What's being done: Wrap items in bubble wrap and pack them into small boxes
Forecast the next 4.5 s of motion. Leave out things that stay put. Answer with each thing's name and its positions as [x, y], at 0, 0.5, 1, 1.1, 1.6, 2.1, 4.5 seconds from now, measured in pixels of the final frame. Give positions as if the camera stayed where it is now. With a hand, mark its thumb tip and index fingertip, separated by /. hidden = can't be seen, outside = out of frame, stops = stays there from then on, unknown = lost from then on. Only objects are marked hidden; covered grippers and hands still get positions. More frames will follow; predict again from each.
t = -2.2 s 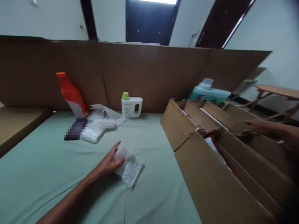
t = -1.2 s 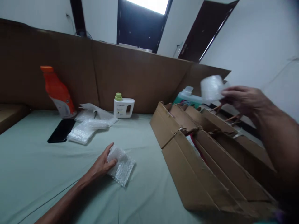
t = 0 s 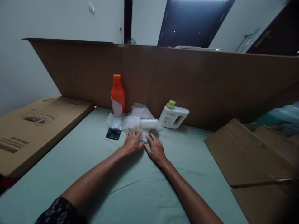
clear bubble wrap strip: [114, 121] [115, 123] [115, 123] [116, 123] [124, 126] [121, 125] [122, 119]
clear bubble wrap sheet: [131, 122] [131, 122] [131, 122] [131, 122] [137, 127] [135, 129] hidden
small cardboard box with red and white packet: [269, 204] [269, 204] [269, 204] [269, 204] [269, 204] [269, 204] [149, 162]
left hand: [142, 144]/[141, 131] [110, 124]/[110, 119] [111, 123]/[110, 123] [115, 122]/[114, 120] [136, 134]/[134, 125] [138, 134]/[136, 123] [120, 122]/[118, 120]
right hand: [146, 143]/[145, 135] [134, 144]/[133, 137] [137, 144]/[137, 136] [137, 143]/[137, 135] [138, 143]/[139, 137] [175, 168]/[174, 155] [169, 194]/[166, 175]

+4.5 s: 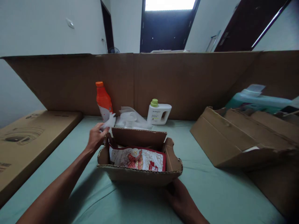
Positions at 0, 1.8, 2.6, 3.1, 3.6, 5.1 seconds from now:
clear bubble wrap strip: [109, 123] [76, 176] [74, 178] stops
clear bubble wrap sheet: hidden [172, 219] outside outside outside [137, 221]
left hand: [108, 126]/[105, 124] [52, 185]/[42, 174] outside outside/[121, 206] [114, 221]/[114, 194] outside
right hand: [160, 184]/[157, 167] [192, 220]/[192, 201] outside outside [163, 209]/[162, 203] outside

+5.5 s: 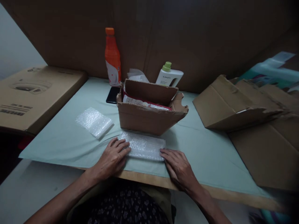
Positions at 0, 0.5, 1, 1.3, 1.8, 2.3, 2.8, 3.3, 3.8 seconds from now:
clear bubble wrap sheet: [144, 147] [139, 159] [136, 164] [131, 164] [132, 159] [133, 152] [133, 163] [133, 167] [150, 161]
left hand: [124, 155]/[131, 150] [123, 142]/[129, 142] [117, 144]/[129, 138] [123, 148]/[124, 135] [121, 178]/[126, 157] [123, 159]/[126, 146] [124, 161]/[127, 149] [121, 171]/[126, 145] [139, 162]/[141, 133]
right hand: [167, 159]/[159, 155] [139, 215]/[135, 196] [138, 190]/[130, 184] [136, 193]/[125, 184] [139, 173]/[136, 160] [135, 178]/[129, 168] [139, 160]/[138, 151] [139, 172]/[137, 161] [164, 162]/[155, 151]

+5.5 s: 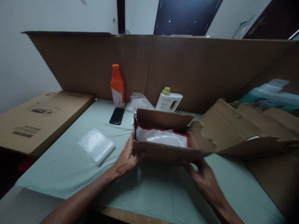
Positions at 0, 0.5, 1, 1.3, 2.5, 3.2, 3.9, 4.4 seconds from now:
clear bubble wrap strip: [96, 146] [96, 146] [96, 146] [96, 146] [96, 146] [96, 146] [145, 159] [138, 159]
clear bubble wrap sheet: [164, 139] [138, 150] [146, 145] [80, 90] hidden hidden hidden hidden
small cardboard box with red and white packet: [168, 140] [139, 149] [149, 143] [75, 105] [55, 86] stops
right hand: [181, 157]/[181, 153] [159, 162]/[160, 152] [157, 156]/[161, 149] [123, 134]/[129, 118] [121, 149]/[118, 139] [160, 153]/[154, 141] [141, 165]/[141, 153] [136, 172]/[132, 167]

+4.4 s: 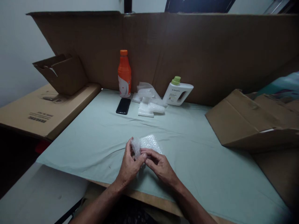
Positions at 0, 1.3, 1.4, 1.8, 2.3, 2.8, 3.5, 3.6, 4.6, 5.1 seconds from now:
clear bubble wrap strip: [146, 147] [149, 151] [149, 151] [149, 151] [149, 151] [146, 150] [144, 150] [147, 152] [154, 113] [154, 113]
small cardboard box with white and purple packs: [243, 121] [243, 121] [243, 121] [243, 121] [243, 121] [243, 121] [243, 121] [243, 121] [247, 121] [235, 160]
left hand: [145, 154]/[133, 139] [113, 142]/[109, 129] [116, 141]/[116, 129] [124, 135]/[127, 132] [107, 146]/[117, 137] [129, 155]/[134, 148] [111, 145]/[110, 137] [113, 145]/[111, 140] [125, 138]/[124, 127] [126, 156]/[127, 145]
right hand: [144, 158]/[140, 153] [208, 160]/[207, 157] [207, 157]/[205, 153] [151, 124]/[147, 119] [152, 122]/[149, 119] [168, 143]/[163, 137] [168, 143]/[165, 135] [178, 154]/[178, 147] [250, 114]/[265, 113] [269, 188]/[256, 183]

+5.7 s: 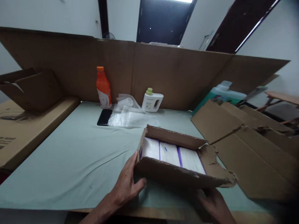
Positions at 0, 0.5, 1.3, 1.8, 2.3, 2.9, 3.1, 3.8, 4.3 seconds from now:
clear bubble wrap strip: [132, 120] [152, 128] [190, 143] [201, 158] [201, 158] [168, 169] [144, 171] [141, 169] [137, 170]
small cardboard box with white and purple packs: [180, 161] [134, 133] [134, 133] [133, 132] [135, 120] stops
left hand: [140, 178]/[136, 152] [117, 146]/[112, 140] [117, 149]/[112, 140] [116, 149]/[112, 138] [119, 135]/[115, 124] [120, 178]/[114, 162] [110, 169]/[105, 154] [107, 157]/[110, 147] [110, 145]/[108, 132]
right hand: [187, 183]/[186, 178] [158, 140]/[154, 136] [204, 143]/[209, 144] [159, 156]/[159, 144] [156, 138]/[154, 131] [145, 174]/[139, 172] [126, 181]/[123, 175] [168, 156]/[165, 152] [159, 145]/[157, 139]

